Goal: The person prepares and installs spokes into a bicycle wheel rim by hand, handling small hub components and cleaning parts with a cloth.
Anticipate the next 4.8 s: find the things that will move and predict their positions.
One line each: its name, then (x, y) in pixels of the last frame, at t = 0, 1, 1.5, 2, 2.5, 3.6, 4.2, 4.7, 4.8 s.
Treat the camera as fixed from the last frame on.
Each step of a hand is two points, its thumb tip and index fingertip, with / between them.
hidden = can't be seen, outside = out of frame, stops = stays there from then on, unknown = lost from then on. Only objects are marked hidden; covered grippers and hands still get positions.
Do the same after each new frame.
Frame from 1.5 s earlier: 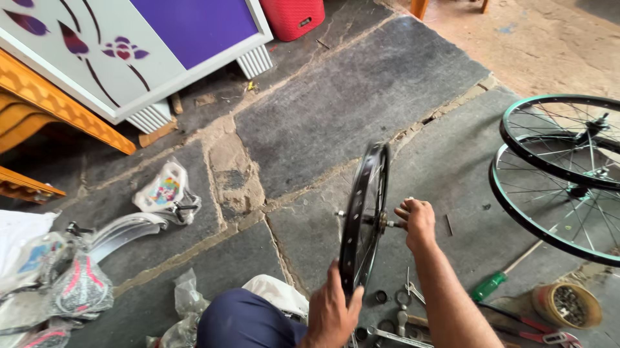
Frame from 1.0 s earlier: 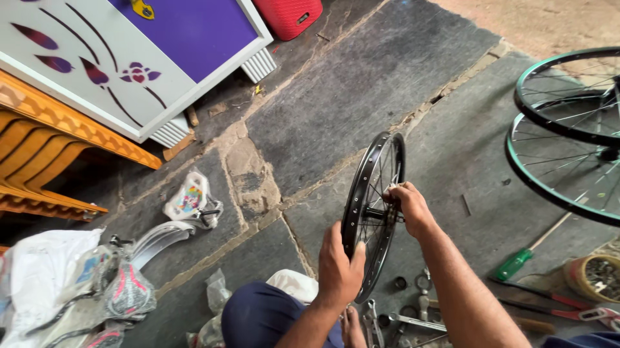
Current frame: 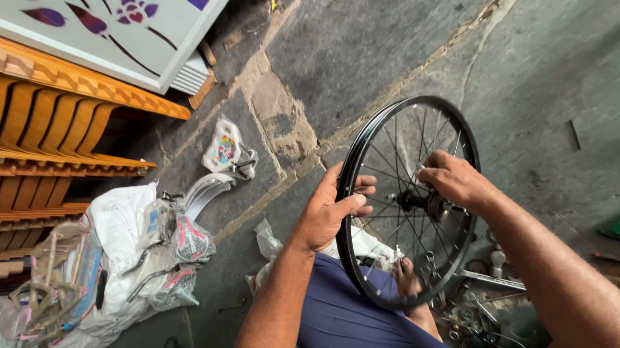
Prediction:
black bicycle wheel with sprocket: (409, 201) (407, 231) stops
round silver spoke wrench: (422, 172) (356, 255) (358, 250) (361, 244) (359, 251) (350, 251) stops
left hand: (360, 194)/(359, 163) (343, 188)/(346, 166) stops
right hand: (421, 172)/(427, 170) (360, 272)/(355, 258) (362, 267)/(360, 254) (372, 254)/(363, 249) (363, 269)/(362, 254) (357, 257)/(352, 252) (347, 265)/(354, 245) (353, 269)/(352, 250) (346, 272)/(339, 239)

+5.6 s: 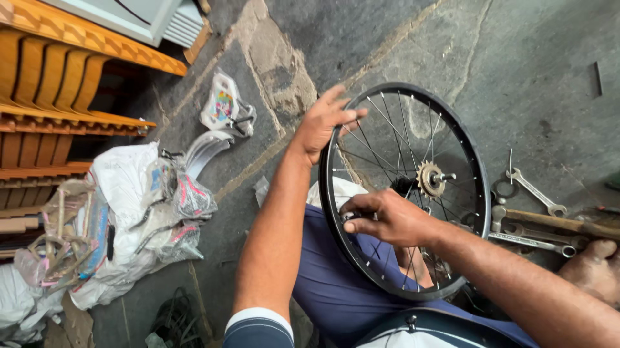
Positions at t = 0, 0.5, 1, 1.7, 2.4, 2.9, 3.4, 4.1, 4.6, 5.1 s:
round silver spoke wrench: (348, 217) (357, 188) (350, 200) (347, 204) stops
left hand: (349, 116)/(341, 89) (342, 145)/(340, 114) (343, 138)/(340, 113) (342, 141)/(339, 115) (345, 137)/(342, 112) (350, 132)/(345, 104) (341, 149)/(336, 115) (340, 135)/(331, 122) stops
right hand: (347, 231)/(345, 215) (361, 203)/(359, 190) (354, 209)/(360, 199) (350, 227)/(340, 196) (349, 206)/(353, 198) (347, 226)/(340, 200) (352, 237)/(351, 231) (352, 209)/(346, 208) (349, 216)/(350, 209) (346, 222)/(350, 203)

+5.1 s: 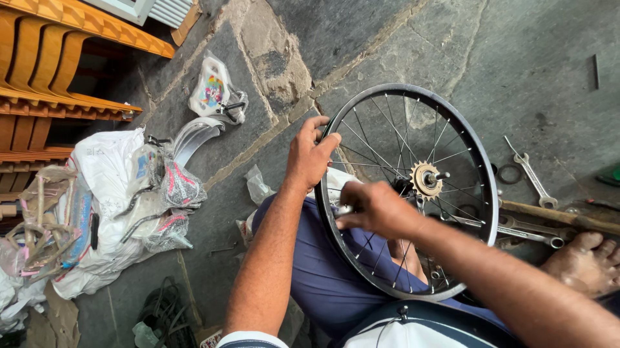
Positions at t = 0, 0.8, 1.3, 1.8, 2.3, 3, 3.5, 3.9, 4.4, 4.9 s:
round silver spoke wrench: (343, 210) (346, 213) (349, 203) (354, 191) (339, 204) (339, 202) (340, 204) (340, 203) (340, 205) (344, 208)
left hand: (337, 137)/(328, 122) (350, 121)/(335, 104) (333, 135)/(328, 124) (336, 136)/(330, 127) (336, 136)/(331, 129) (337, 136)/(332, 127) (337, 135)/(332, 125) (338, 134)/(333, 125) (339, 135)/(334, 125) (349, 121)/(344, 109)
right hand: (342, 225)/(346, 205) (344, 227)/(350, 209) (354, 242)/(353, 233) (358, 208)/(360, 193) (343, 211)/(352, 199) (341, 219)/(335, 202) (341, 217)/(352, 199) (341, 217)/(350, 196) (338, 226)/(331, 188) (351, 221)/(348, 210)

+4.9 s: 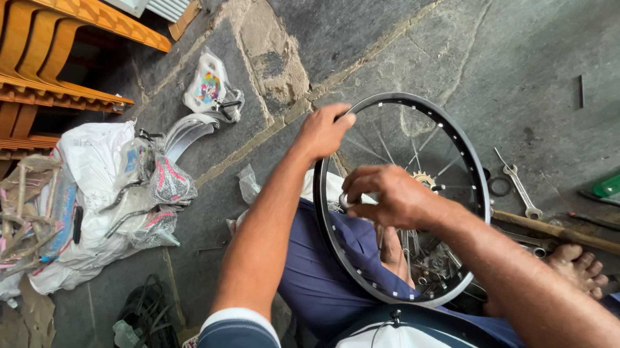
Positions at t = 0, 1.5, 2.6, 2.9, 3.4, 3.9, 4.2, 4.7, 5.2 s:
black bicycle wheel with sprocket: (403, 197) (407, 185) stops
round silver spoke wrench: (346, 201) (340, 206) (349, 214) (345, 211) (345, 215) (348, 219) (346, 215) stops
left hand: (352, 116)/(348, 104) (336, 139)/(330, 122) (332, 221)/(331, 196) (332, 220)/(329, 194) (331, 220)/(328, 194) (331, 224)/(327, 200) stops
right hand: (352, 215)/(350, 203) (348, 212)/(337, 197) (360, 222)/(350, 214) (349, 214)/(343, 209) (343, 229)/(342, 210) (354, 231)/(355, 213) (355, 231)/(341, 206) (350, 226)/(337, 207) (353, 219)/(343, 211)

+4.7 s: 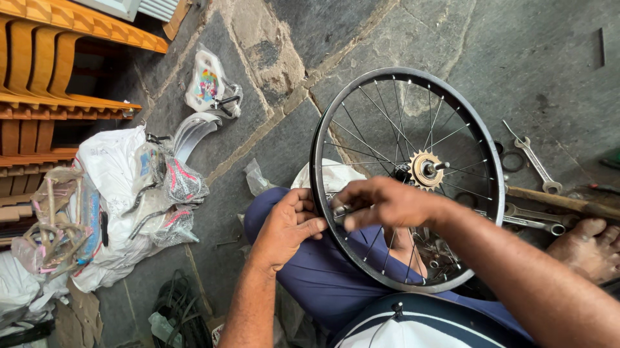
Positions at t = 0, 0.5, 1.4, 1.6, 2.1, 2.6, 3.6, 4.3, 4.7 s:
round silver spoke wrench: (341, 214) (343, 214) (342, 210) (341, 213) (351, 192) (336, 204) stops
left hand: (325, 221)/(321, 198) (326, 222)/(322, 199) (315, 193)/(324, 187) (327, 116)/(325, 115) (331, 138)/(325, 124) (330, 137)/(323, 123) (331, 136)/(324, 122) (320, 214)/(313, 176) (320, 216)/(314, 178)
right hand: (346, 228)/(334, 208) (348, 220)/(339, 212) (340, 225)/(332, 204) (342, 223)/(340, 214) (359, 204)/(353, 194) (345, 211)/(340, 206) (339, 221)/(332, 195) (339, 217)/(337, 207) (343, 208)/(340, 201)

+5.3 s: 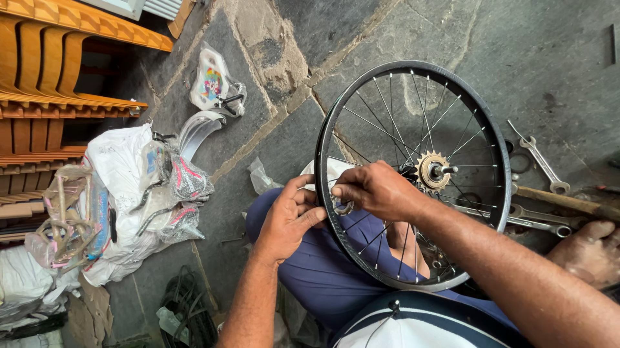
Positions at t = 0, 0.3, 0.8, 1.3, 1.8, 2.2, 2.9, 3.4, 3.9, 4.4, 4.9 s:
black bicycle wheel with sprocket: (415, 175) (413, 174) (413, 173) (414, 174) (414, 175) (416, 175) (426, 184) (439, 177) (385, 162) (373, 161) (371, 164)
round silver spoke wrench: (342, 204) (341, 202) (346, 204) (345, 204) (343, 204) (347, 198) (310, 145) (318, 151) (291, 138) (280, 138) (272, 147)
left hand: (325, 210)/(318, 176) (326, 210)/(318, 177) (326, 211)/(318, 176) (327, 213)/(318, 177) (328, 212)/(318, 178) (328, 215)/(325, 207) (328, 219)/(324, 209) (332, 222)/(331, 213) (326, 222)/(320, 215) (321, 223)/(315, 213) (318, 227)/(312, 215)
right hand: (334, 191)/(338, 191) (351, 206)/(342, 200) (345, 219)/(350, 195) (351, 213)/(352, 196) (348, 206)/(341, 203) (352, 214)/(353, 201) (304, 156)/(317, 147) (308, 161)/(322, 151) (285, 158)/(299, 144) (275, 160)/(288, 142) (270, 166)/(281, 148)

